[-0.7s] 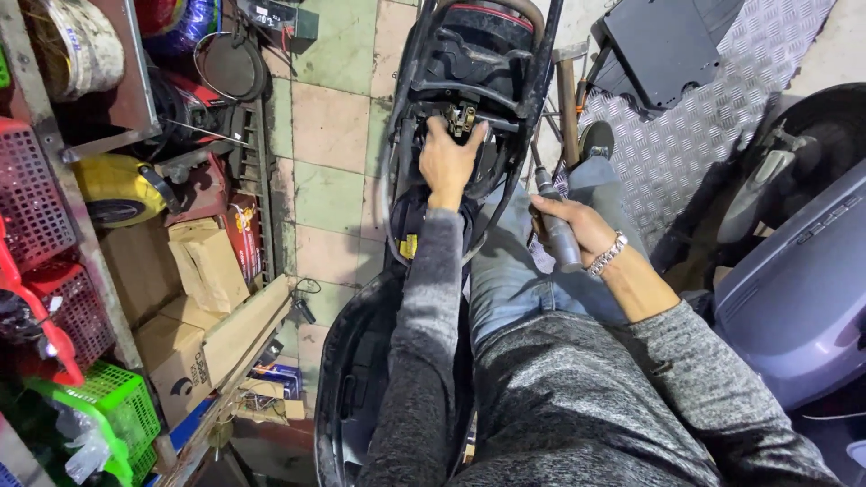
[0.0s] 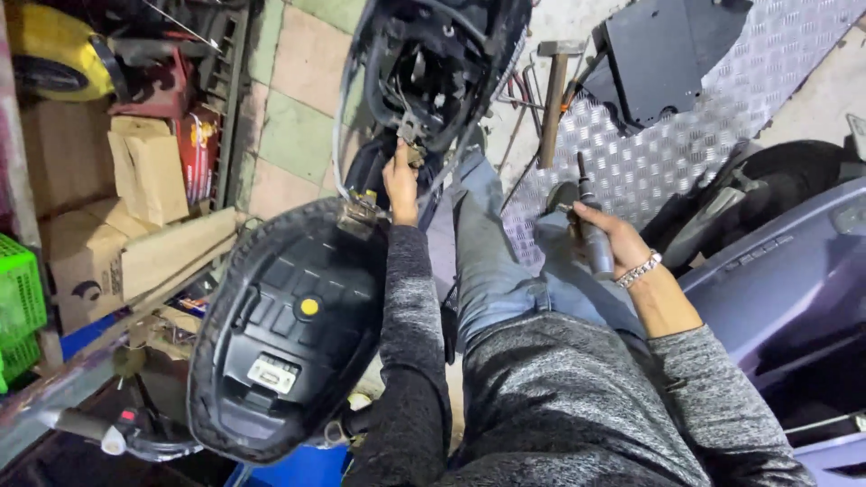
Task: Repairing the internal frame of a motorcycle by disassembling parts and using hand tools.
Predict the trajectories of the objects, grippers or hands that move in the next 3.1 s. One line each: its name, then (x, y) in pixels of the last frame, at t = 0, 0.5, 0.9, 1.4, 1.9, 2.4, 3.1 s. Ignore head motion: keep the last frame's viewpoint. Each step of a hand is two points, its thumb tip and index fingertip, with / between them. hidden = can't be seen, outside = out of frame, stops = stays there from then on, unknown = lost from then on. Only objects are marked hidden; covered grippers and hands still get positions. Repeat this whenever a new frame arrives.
grey pneumatic screwdriver: (593, 230) (567, 220) (552, 207) (596, 248) (625, 268) (558, 326) (470, 428)
small metal seat latch: (413, 154) (415, 153) (409, 162) (510, 213) (505, 221) (491, 314) (444, 472)
left hand: (402, 143)/(418, 157) (413, 142)/(423, 164) (409, 147)/(419, 171) (509, 200)/(506, 221) (507, 213)/(508, 216) (501, 316)/(492, 288) (451, 468)/(430, 464)
right hand: (574, 210)/(574, 220) (548, 195)/(550, 206) (538, 188)/(539, 193) (581, 230)/(579, 234) (605, 260)/(603, 263) (534, 323)/(543, 328) (457, 442)/(467, 431)

